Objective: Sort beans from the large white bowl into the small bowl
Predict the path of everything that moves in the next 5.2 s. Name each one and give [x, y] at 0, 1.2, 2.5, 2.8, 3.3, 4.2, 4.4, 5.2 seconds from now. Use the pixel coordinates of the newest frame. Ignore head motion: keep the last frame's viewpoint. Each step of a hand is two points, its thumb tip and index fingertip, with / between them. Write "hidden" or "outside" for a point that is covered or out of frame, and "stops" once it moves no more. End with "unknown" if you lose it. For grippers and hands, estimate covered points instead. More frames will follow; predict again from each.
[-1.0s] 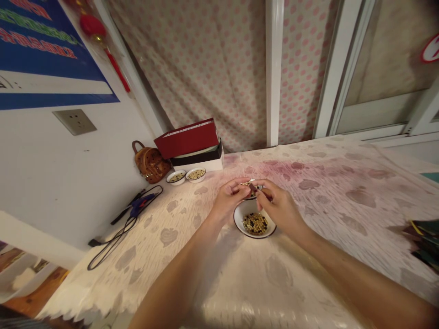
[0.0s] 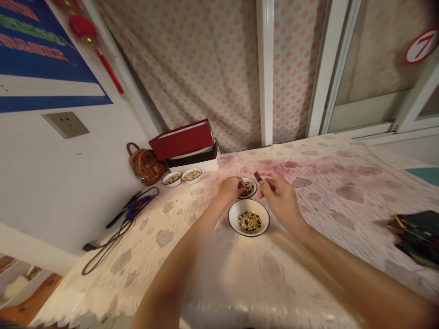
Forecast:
small brown flat-ended tool: [258, 177] [251, 182] [251, 183] [256, 179] [259, 177] [251, 181] [250, 182] [248, 185]
left hand: [243, 190]/[245, 189] [247, 183]/[249, 185] [249, 186]/[251, 187] [254, 193]/[253, 195] [244, 191]/[243, 191] [248, 185]/[249, 185] [246, 184]/[247, 186] [244, 184]/[245, 186]
right hand: [262, 183]/[256, 176] [256, 188]/[249, 182] [255, 188]/[250, 184] [260, 185]/[254, 178] [262, 181]/[258, 175] [257, 186]/[249, 178] [255, 188]/[248, 181] [254, 189]/[247, 184]

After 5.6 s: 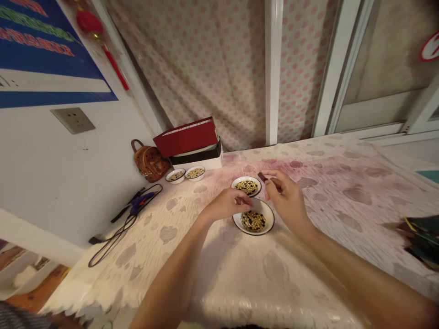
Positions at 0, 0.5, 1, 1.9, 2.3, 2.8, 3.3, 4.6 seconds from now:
small brown flat-ended tool: [263, 177] [263, 176] [260, 179] [252, 186] [257, 183] [262, 178] [262, 179] [255, 182]
left hand: [252, 206]/[254, 206] [244, 193]/[243, 193] [251, 184]/[251, 182] [252, 189]/[250, 187] [248, 189]/[245, 187] [247, 191]/[248, 190] [247, 188]/[248, 189] [251, 181]/[252, 186]
right hand: [267, 182]/[260, 176] [268, 181]/[261, 175] [265, 184]/[258, 177] [257, 190]/[250, 183] [262, 187]/[255, 182] [268, 182]/[261, 177] [268, 183]/[260, 177] [260, 187]/[252, 180]

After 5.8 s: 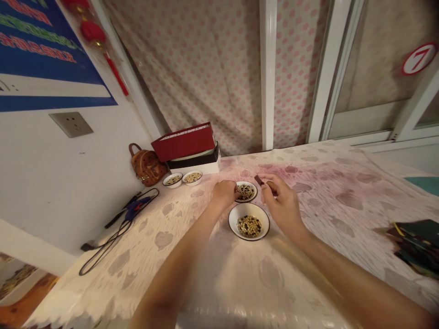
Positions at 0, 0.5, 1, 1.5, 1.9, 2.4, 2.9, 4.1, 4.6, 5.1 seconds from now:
small brown flat-ended tool: [259, 181] [259, 181] [256, 184] [251, 186] [250, 187] [249, 188] [250, 188] [258, 183] [257, 183] [248, 187]
left hand: [240, 195]/[237, 193] [238, 192]/[241, 188] [240, 188]/[241, 188] [246, 182]/[248, 190] [246, 183]/[248, 191] [244, 182]/[246, 189] [246, 183]/[248, 191] [244, 195]/[244, 194] [244, 189]/[245, 187] [244, 189]/[243, 183]
right hand: [264, 186]/[257, 179] [263, 186]/[256, 179] [260, 188]/[254, 182] [255, 192]/[249, 183] [254, 193]/[248, 184] [253, 194]/[247, 184] [254, 194]/[248, 185] [261, 188]/[256, 180] [260, 188]/[255, 180] [253, 194]/[247, 187]

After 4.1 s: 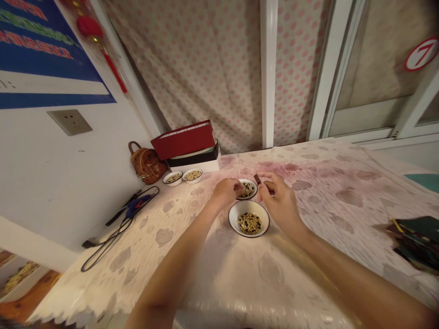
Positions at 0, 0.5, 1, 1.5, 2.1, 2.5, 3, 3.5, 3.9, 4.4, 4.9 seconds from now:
small brown flat-ended tool: [258, 180] [257, 180] [248, 185] [248, 187] [257, 182] [257, 182] [256, 181] [250, 184] [248, 187] stops
left hand: [244, 192]/[244, 192] [244, 187]/[244, 184] [244, 186]/[243, 180] [246, 188]/[244, 181] [248, 201]/[252, 198] unknown
right hand: [261, 186]/[256, 177] [260, 185]/[255, 177] [253, 192]/[247, 184] [252, 192]/[247, 184] [261, 187]/[255, 180] [261, 186]/[255, 179] [260, 187]/[255, 179] [256, 190]/[250, 182] [253, 192]/[247, 185] stops

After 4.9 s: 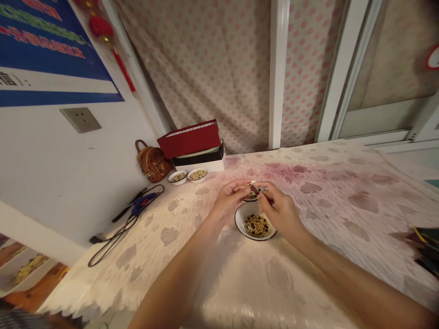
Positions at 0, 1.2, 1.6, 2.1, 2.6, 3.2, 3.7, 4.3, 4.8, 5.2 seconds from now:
small brown flat-ended tool: [254, 190] [265, 181] [264, 182] [260, 185] [259, 186] [258, 187] [259, 188] [264, 183] [263, 184] [260, 185]
left hand: [253, 190]/[251, 183] [250, 197]/[250, 195] [250, 190]/[249, 188] [248, 185]/[246, 182] [251, 185]/[248, 181] [257, 187]/[254, 182] [253, 185]/[251, 182] [248, 197]/[246, 196] [252, 191]/[249, 191] [254, 182]/[254, 188]
right hand: [260, 195]/[254, 188] [269, 187]/[263, 180] [268, 188]/[262, 180] [264, 191]/[258, 184] [264, 191]/[258, 185] [263, 193]/[257, 185] [264, 193]/[258, 186] [269, 189]/[263, 182] [268, 190]/[262, 183] [265, 191]/[259, 184]

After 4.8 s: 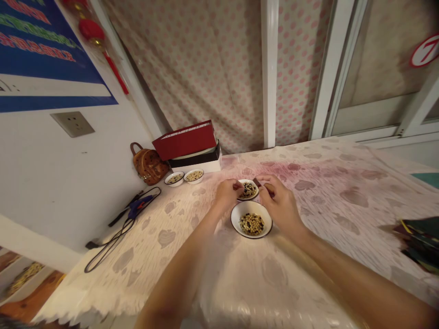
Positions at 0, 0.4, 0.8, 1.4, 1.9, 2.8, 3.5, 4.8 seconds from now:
left hand: [247, 190]/[245, 190] [248, 182]/[248, 187] [250, 184]/[248, 189] [252, 202]/[251, 203] [241, 182]/[247, 181] [242, 188]/[245, 188] [245, 188]/[243, 181] [241, 196]/[244, 195]

